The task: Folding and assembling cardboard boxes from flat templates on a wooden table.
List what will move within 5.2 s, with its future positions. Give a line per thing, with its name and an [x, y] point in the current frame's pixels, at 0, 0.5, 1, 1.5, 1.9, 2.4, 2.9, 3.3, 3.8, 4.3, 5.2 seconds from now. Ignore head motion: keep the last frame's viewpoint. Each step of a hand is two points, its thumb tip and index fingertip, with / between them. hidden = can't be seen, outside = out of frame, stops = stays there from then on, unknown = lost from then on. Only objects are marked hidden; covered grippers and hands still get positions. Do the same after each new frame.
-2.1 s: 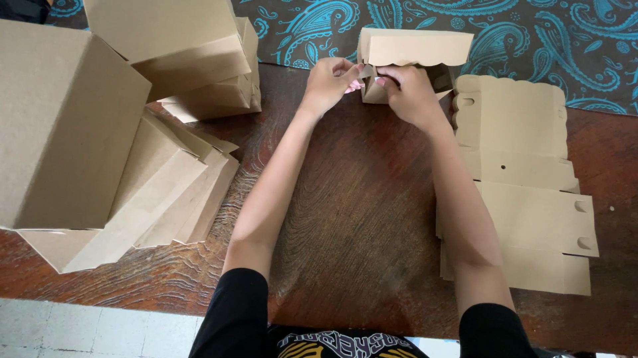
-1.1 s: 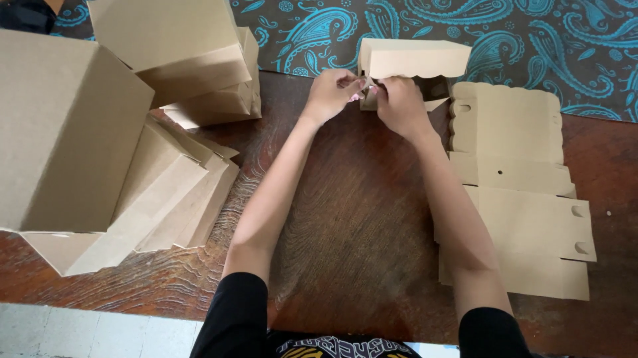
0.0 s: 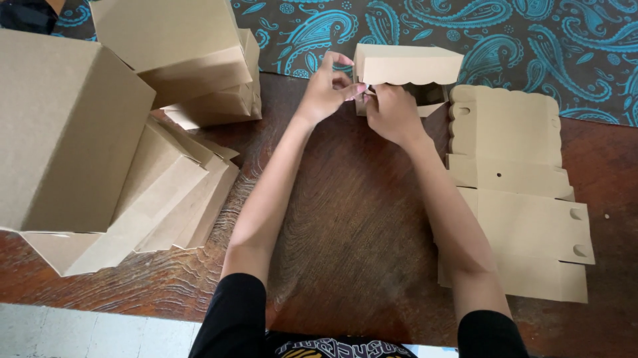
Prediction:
small scalloped-lid cardboard box: [406, 78] [404, 78] [400, 81] [399, 82] [386, 79] [386, 82] [370, 85] [368, 82] [365, 80] [345, 69] [345, 66]
left hand: [365, 89]/[350, 66] [364, 88]/[348, 67] [362, 91]/[350, 55] [356, 87]/[350, 55] [339, 70]/[340, 50] [339, 65]/[347, 57] [324, 58]/[336, 53] [313, 52]/[334, 50] [311, 57]/[309, 74] [299, 58]/[300, 61] [287, 50]/[334, 53]
right hand: [373, 98]/[374, 98] [357, 102]/[366, 96] [353, 107]/[361, 99] [354, 107]/[365, 117] [390, 86]/[387, 80] [420, 87]/[430, 72] [415, 69]/[410, 74] [409, 65]/[400, 65] [414, 66]/[403, 67] [398, 80]/[388, 70] [375, 105]/[375, 62]

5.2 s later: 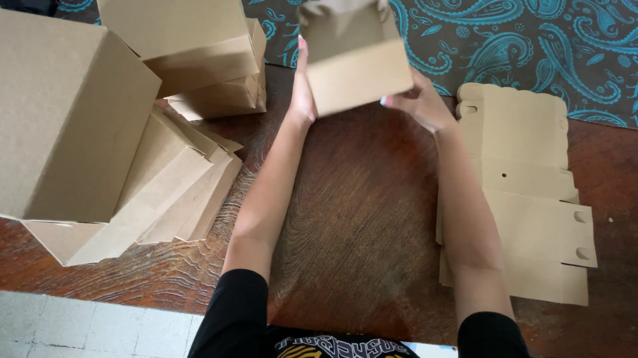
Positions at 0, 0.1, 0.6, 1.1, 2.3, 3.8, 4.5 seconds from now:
small scalloped-lid cardboard box: [355, 60] [363, 55] [377, 62] [383, 58] [350, 38] [383, 49] [385, 60]
left hand: [297, 41]/[344, 46] [300, 43]/[337, 45] [326, 51]/[322, 46] [333, 60]/[333, 43] [370, 72]/[332, 41] [359, 68]/[359, 48] [366, 83]/[350, 50]
right hand: [384, 100]/[385, 56] [394, 79]/[393, 75] [410, 77]/[403, 64] [421, 59]/[400, 62] [398, 83]/[382, 57] [376, 81]/[398, 53] [452, 52]/[443, 40]

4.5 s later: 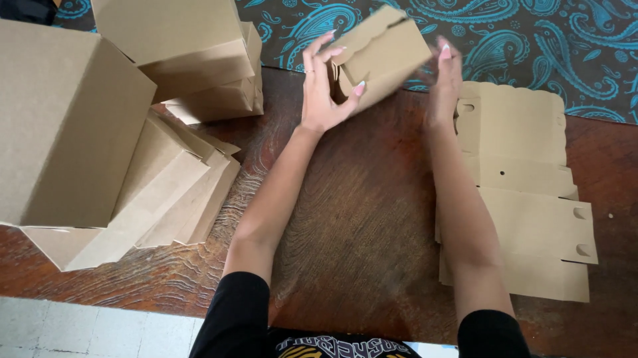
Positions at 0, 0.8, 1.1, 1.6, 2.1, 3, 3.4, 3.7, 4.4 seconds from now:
small scalloped-lid cardboard box: [379, 60] [378, 67] [379, 67] [377, 70] [376, 80] outside [257, 2] [208, 17] [188, 21]
left hand: [361, 83]/[343, 50] [350, 81]/[350, 42] [351, 83]/[351, 43] [343, 79]/[345, 40] [340, 64]/[340, 46] [377, 108]/[364, 65] [370, 98]/[362, 69] [365, 98]/[358, 70] [361, 97]/[360, 72]
right hand: [446, 51]/[437, 39] [419, 60]/[416, 37] [418, 64]/[416, 43] [411, 66]/[423, 35] [411, 64]/[410, 51] [455, 38]/outside [307, 9]/outside [281, 9]/outside [255, 16]/outside

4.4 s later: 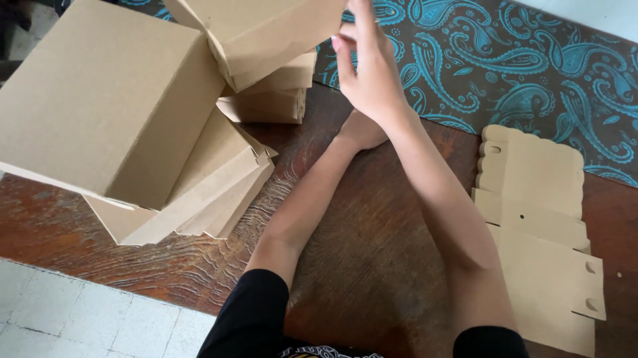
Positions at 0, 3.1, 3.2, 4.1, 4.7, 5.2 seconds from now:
flat scalloped cardboard box template: [530, 235] [421, 191] [397, 186] [385, 180] [385, 180] [388, 176]
left hand: [398, 124]/[400, 100] [373, 192]/[360, 153] [357, 193]/[348, 155] [362, 273]/[376, 240] [358, 267]/[371, 230] [343, 246]/[362, 229]
right hand: [338, 37]/outside [576, 97]/[564, 113] [498, 142]/[502, 164] [427, 240]/[440, 226] [395, 282]/[396, 246] [416, 259]/[406, 243]

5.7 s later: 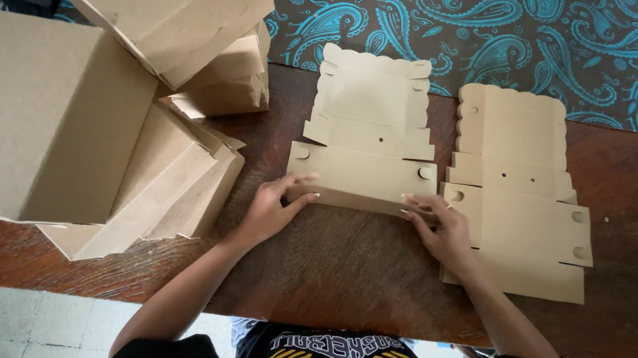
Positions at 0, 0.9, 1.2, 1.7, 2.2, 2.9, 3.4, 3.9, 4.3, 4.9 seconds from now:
flat scalloped cardboard box template: [368, 151] [360, 150] [359, 148] [362, 147] [377, 163] [359, 182] [367, 167] [376, 171] [375, 161] [354, 165]
left hand: [319, 197]/[316, 175] [344, 241]/[353, 210] [322, 214]/[321, 180] [310, 205]/[303, 179] [315, 199]/[303, 194] [308, 191]/[289, 165] [312, 204]/[282, 152] [313, 198]/[303, 181] [298, 193]/[295, 172] [295, 174]/[287, 155]
right hand: [403, 215]/[404, 201] [365, 239]/[364, 208] [388, 217]/[387, 203] [403, 218]/[412, 201] [472, 208]/[470, 204] [405, 207]/[420, 181] [442, 203]/[453, 208] [468, 205]/[483, 207] [439, 242]/[496, 233] [373, 238]/[374, 194]

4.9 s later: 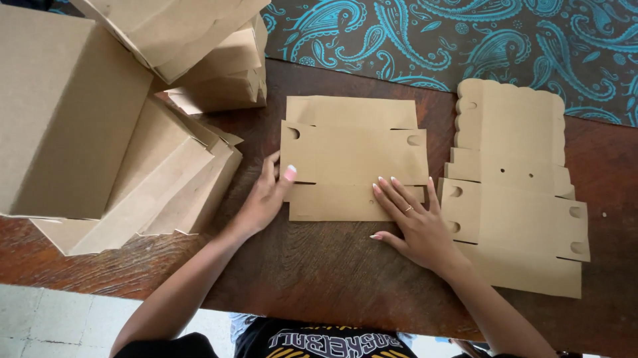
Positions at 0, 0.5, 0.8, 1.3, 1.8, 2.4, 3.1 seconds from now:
flat scalloped cardboard box template: [353, 161] [354, 161] [357, 163] [364, 153] stops
left hand: [293, 170]/[285, 151] [317, 217]/[294, 153] [301, 201]/[283, 146] [303, 208]/[284, 150] [308, 195]/[299, 170] [317, 207]/[302, 166] [330, 249]/[336, 190]
right hand: [372, 234]/[373, 190] [380, 225]/[387, 182] [414, 207]/[461, 180] [415, 209]/[435, 225] [414, 199]/[426, 215] [389, 208]/[416, 181] [365, 253]/[371, 193]

